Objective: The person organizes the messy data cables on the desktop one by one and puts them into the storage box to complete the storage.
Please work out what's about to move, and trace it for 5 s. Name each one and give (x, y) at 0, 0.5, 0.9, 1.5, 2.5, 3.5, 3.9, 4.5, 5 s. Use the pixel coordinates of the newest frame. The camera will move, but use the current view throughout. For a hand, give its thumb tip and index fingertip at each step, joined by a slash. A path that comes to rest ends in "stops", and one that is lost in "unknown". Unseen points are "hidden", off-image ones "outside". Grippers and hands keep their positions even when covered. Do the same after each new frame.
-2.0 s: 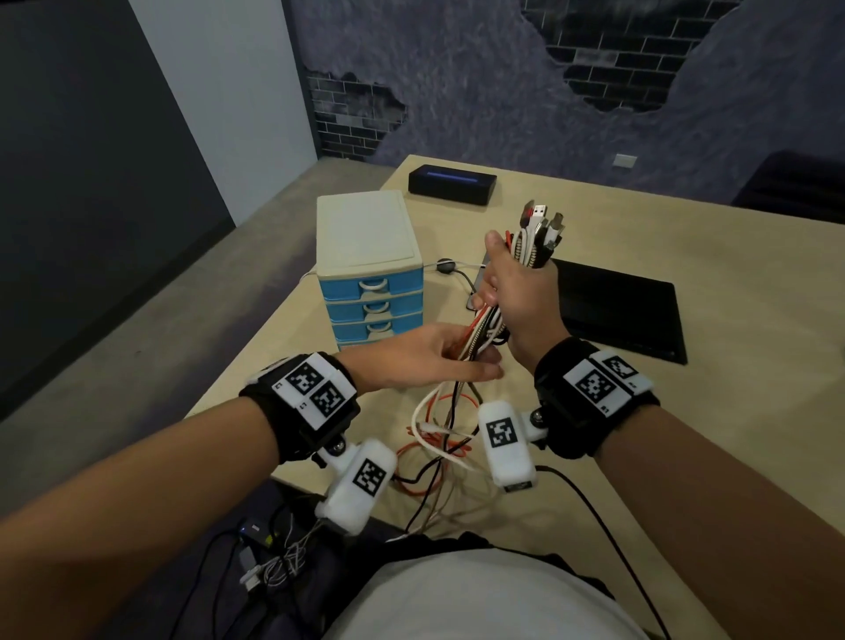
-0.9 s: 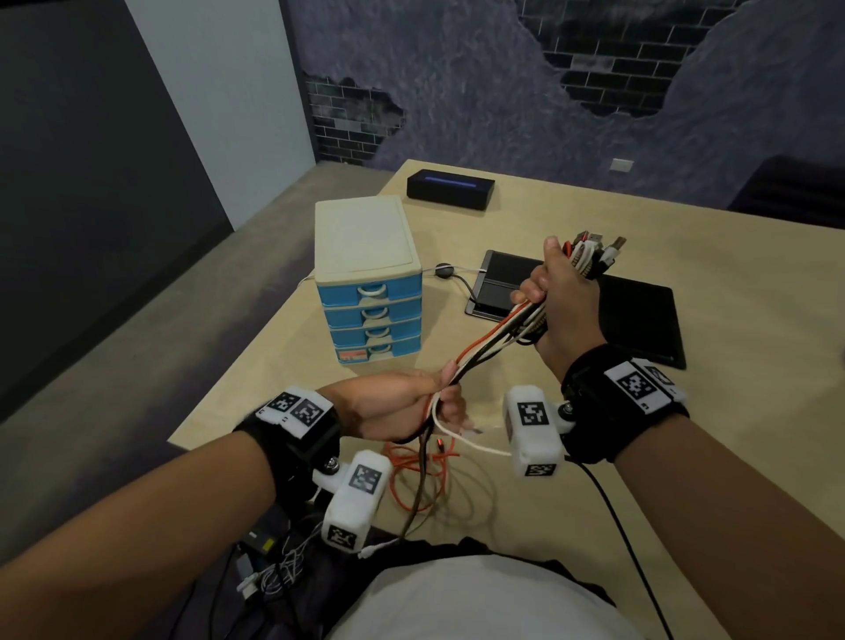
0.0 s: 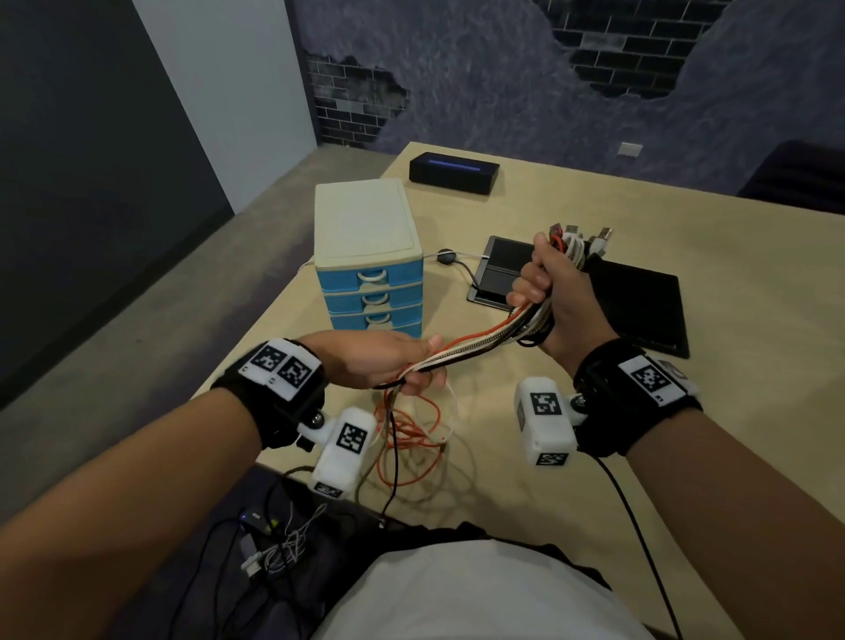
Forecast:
bundle of red, white and black data cables: (512, 327) (512, 348) (489, 354) (483, 359) (529, 316) (493, 348) (494, 335) (500, 314) (500, 329)
left hand: (445, 338)/(440, 387) (461, 353)/(448, 359) (469, 356)/(446, 326) (451, 347)/(439, 313) (438, 355)/(408, 396) (425, 373)/(414, 317) (441, 330)/(429, 378) (424, 313)/(415, 350) (454, 327)/(449, 356)
right hand: (533, 237)/(541, 265) (476, 294)/(480, 308) (463, 308)/(443, 344) (437, 335)/(454, 356) (500, 282)/(506, 295) (449, 329)/(461, 339) (448, 324)/(457, 335) (466, 296)/(472, 302) (472, 275)/(467, 309)

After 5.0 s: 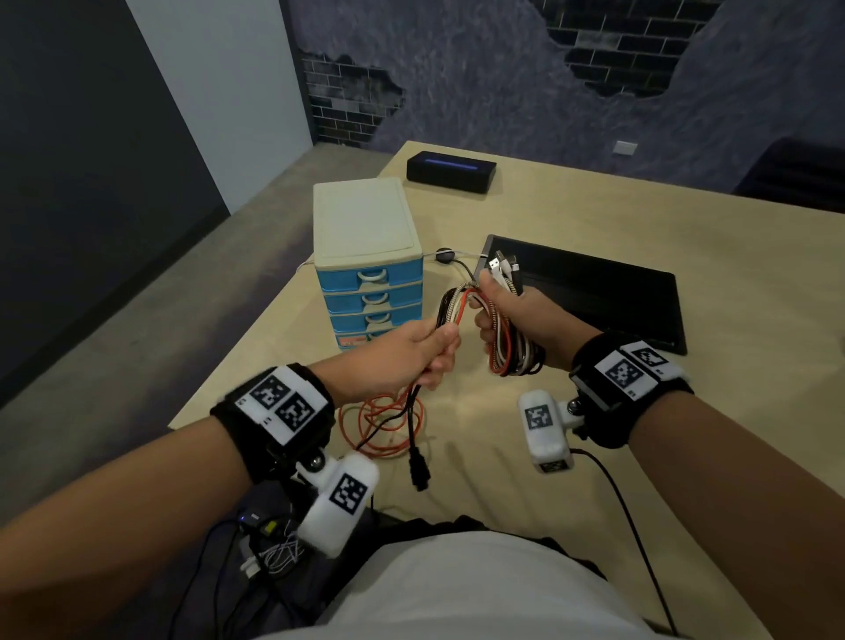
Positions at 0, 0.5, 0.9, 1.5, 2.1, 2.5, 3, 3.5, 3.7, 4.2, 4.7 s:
bundle of red, white and black data cables: (502, 327) (494, 317) (500, 314) (507, 307) (537, 305) (536, 308) (498, 346) (477, 354) (476, 352) (474, 346) (498, 328)
left hand: (456, 326)/(452, 354) (493, 326)/(478, 340) (494, 317)/(487, 316) (492, 376)/(474, 411) (454, 338)/(455, 402) (460, 367)/(440, 394) (457, 298)/(442, 317) (453, 279)/(445, 286) (455, 274)/(449, 279) (460, 269)/(458, 282) (417, 271)/(441, 333)
right hand: (473, 273)/(469, 307) (479, 248)/(453, 299) (457, 286)/(456, 308) (488, 259)/(478, 274) (524, 257)/(540, 266) (512, 262)/(532, 268) (465, 326)/(453, 333) (450, 325)/(432, 341) (447, 325)/(420, 336) (435, 338)/(450, 346) (463, 315)/(464, 324)

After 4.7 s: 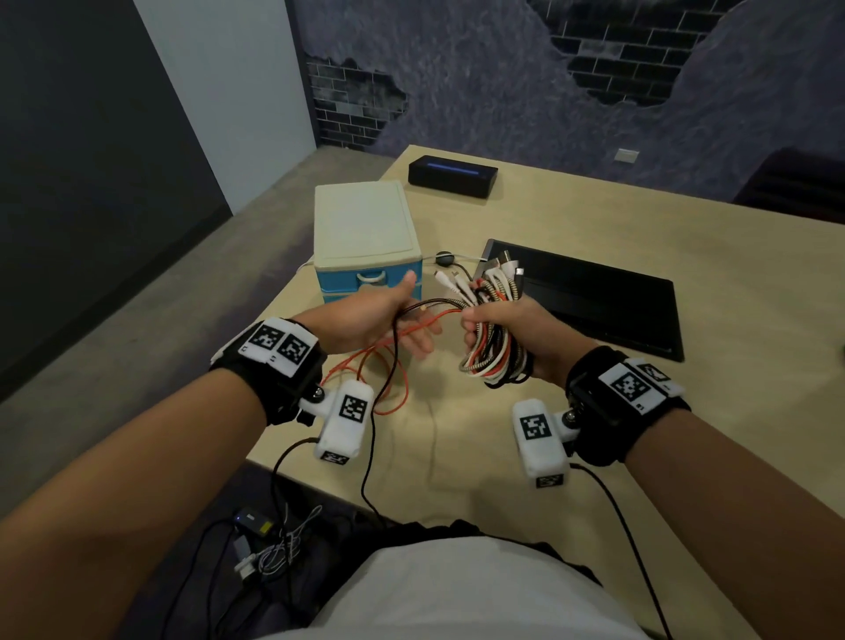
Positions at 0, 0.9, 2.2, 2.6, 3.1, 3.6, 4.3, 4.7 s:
bundle of red, white and black data cables: (494, 330) (509, 315) (507, 297) (548, 284) (535, 291) (524, 284) (544, 281) (509, 312)
left hand: (415, 273)/(438, 334) (427, 317)/(448, 330) (478, 318)/(467, 353) (434, 337)/(419, 365) (427, 346)/(421, 364) (490, 323)/(474, 334) (454, 348)/(434, 369) (471, 315)/(463, 323)
right hand: (460, 317)/(461, 325) (486, 295)/(490, 293) (485, 284)/(490, 266) (532, 260)/(532, 258) (511, 278)/(508, 282) (501, 279)/(503, 267) (522, 268)/(516, 266) (483, 301)/(472, 307)

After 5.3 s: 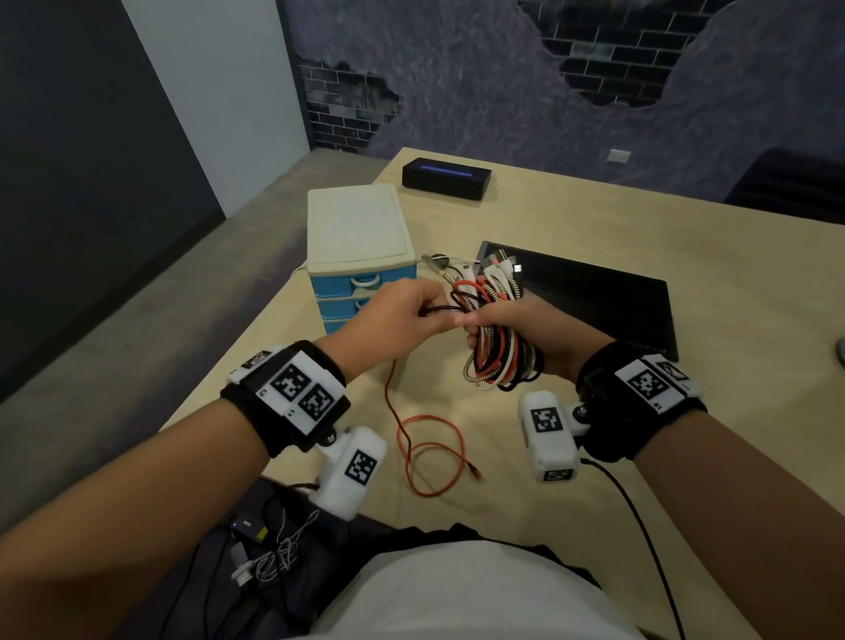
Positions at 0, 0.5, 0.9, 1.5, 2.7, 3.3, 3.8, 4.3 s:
bundle of red, white and black data cables: (496, 327) (515, 318) (490, 313) (520, 292) (494, 331) (508, 328) (498, 324) (492, 321)
left hand: (466, 314)/(441, 327) (452, 320)/(467, 335) (485, 321)/(495, 341) (477, 324)/(469, 357) (471, 302)/(459, 315) (438, 299)/(431, 334) (436, 270)/(437, 303) (464, 278)/(438, 267)
right hand: (464, 322)/(459, 325) (484, 279)/(487, 283) (482, 262)/(466, 295) (498, 274)/(505, 266) (467, 307)/(448, 318) (478, 318)/(478, 318) (471, 314)/(472, 299) (469, 290)/(468, 280)

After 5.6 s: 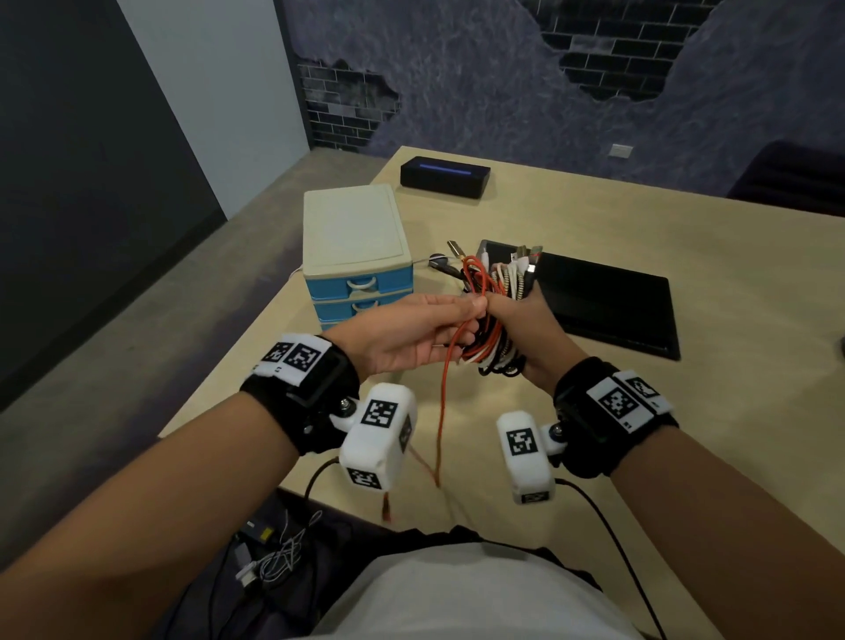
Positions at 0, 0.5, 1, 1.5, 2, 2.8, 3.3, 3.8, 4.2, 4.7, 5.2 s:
bundle of red, white and black data cables: (494, 317) (487, 323) (493, 315) (511, 324) (481, 343) (496, 322) (513, 308) (524, 315) (488, 333) (501, 331) (463, 327)
left hand: (482, 304)/(484, 315) (477, 319)/(473, 328) (468, 330)/(443, 356) (431, 332)/(418, 350) (456, 320)/(449, 332) (474, 318)/(477, 336) (469, 317)/(457, 344) (447, 320)/(436, 338) (470, 307)/(454, 321) (437, 306)/(447, 320) (444, 302)/(449, 303)
right hand: (469, 298)/(475, 288) (460, 293)/(456, 289) (470, 311)/(481, 291) (482, 314)/(480, 303) (449, 333)/(441, 330) (476, 269)/(469, 288) (486, 290)/(493, 274) (493, 293)/(488, 289) (460, 315)/(453, 320) (471, 317)/(476, 303) (434, 318)/(462, 277)

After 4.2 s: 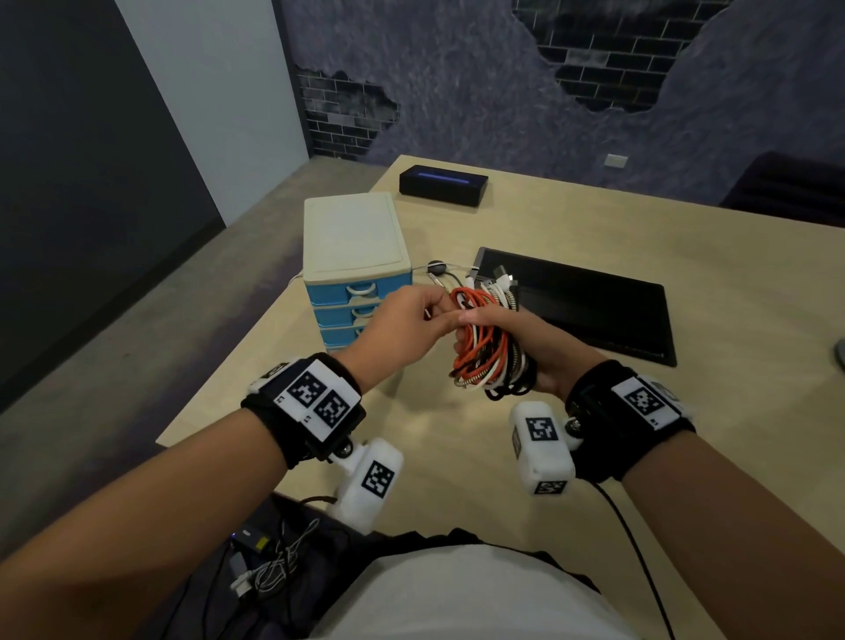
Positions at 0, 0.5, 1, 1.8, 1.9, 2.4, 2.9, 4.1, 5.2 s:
bundle of red, white and black data cables: (487, 338) (500, 336) (462, 332) (471, 326) (473, 326) (472, 366) (467, 380) (420, 352) (351, 314)
left hand: (469, 312)/(454, 326) (437, 311)/(447, 325) (443, 307)/(448, 309) (449, 303)/(455, 303) (447, 302)/(459, 304) (443, 354)/(487, 298) (457, 348)/(458, 334) (412, 384)/(424, 355) (338, 343)/(348, 326)
right hand: (460, 320)/(452, 325) (470, 323)/(475, 308) (434, 323)/(461, 283) (450, 312)/(449, 300) (456, 315)/(455, 300) (438, 355)/(430, 355) (425, 367)/(425, 385) (425, 377)/(421, 339) (348, 340)/(353, 319)

